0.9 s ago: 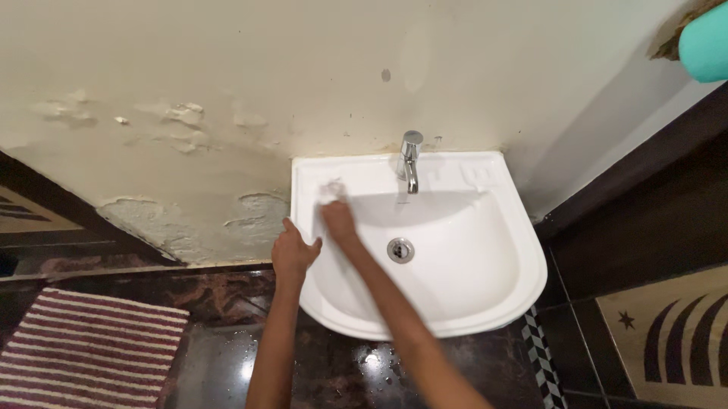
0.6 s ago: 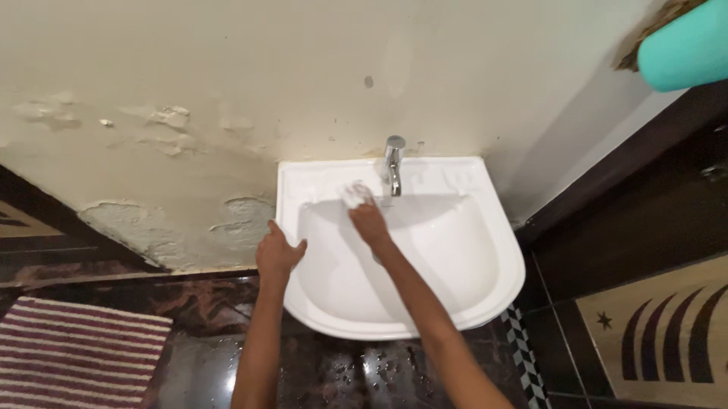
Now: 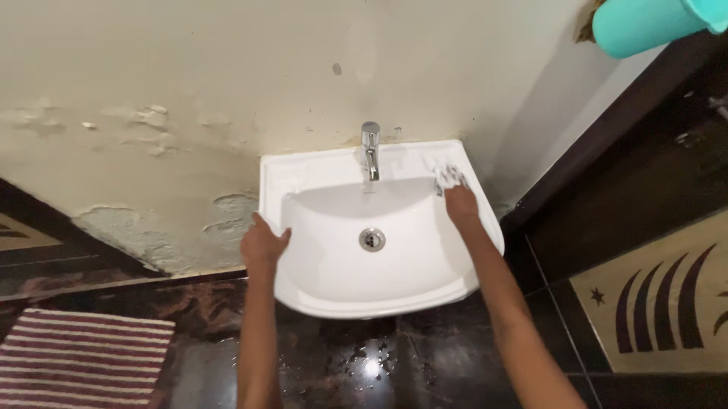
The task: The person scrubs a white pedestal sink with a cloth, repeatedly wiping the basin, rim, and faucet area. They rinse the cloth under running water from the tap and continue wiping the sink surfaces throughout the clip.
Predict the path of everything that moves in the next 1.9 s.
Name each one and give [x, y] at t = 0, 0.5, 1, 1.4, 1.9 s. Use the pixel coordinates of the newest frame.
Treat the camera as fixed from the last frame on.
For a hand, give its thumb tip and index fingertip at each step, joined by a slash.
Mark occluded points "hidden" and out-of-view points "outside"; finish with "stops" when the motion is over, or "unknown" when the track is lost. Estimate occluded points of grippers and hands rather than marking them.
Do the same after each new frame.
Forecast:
white patterned cloth: [449, 178] [380, 271] [370, 287] [414, 252] [402, 280]
left hand: [289, 233]/[250, 216] [290, 265]/[252, 259] [281, 262]/[259, 259] [283, 258]/[256, 260] [293, 255]/[258, 256]
right hand: [447, 184]/[439, 173] [370, 280]/[379, 273] [375, 297]/[386, 294] [404, 273]/[407, 271] [401, 290]/[413, 287]

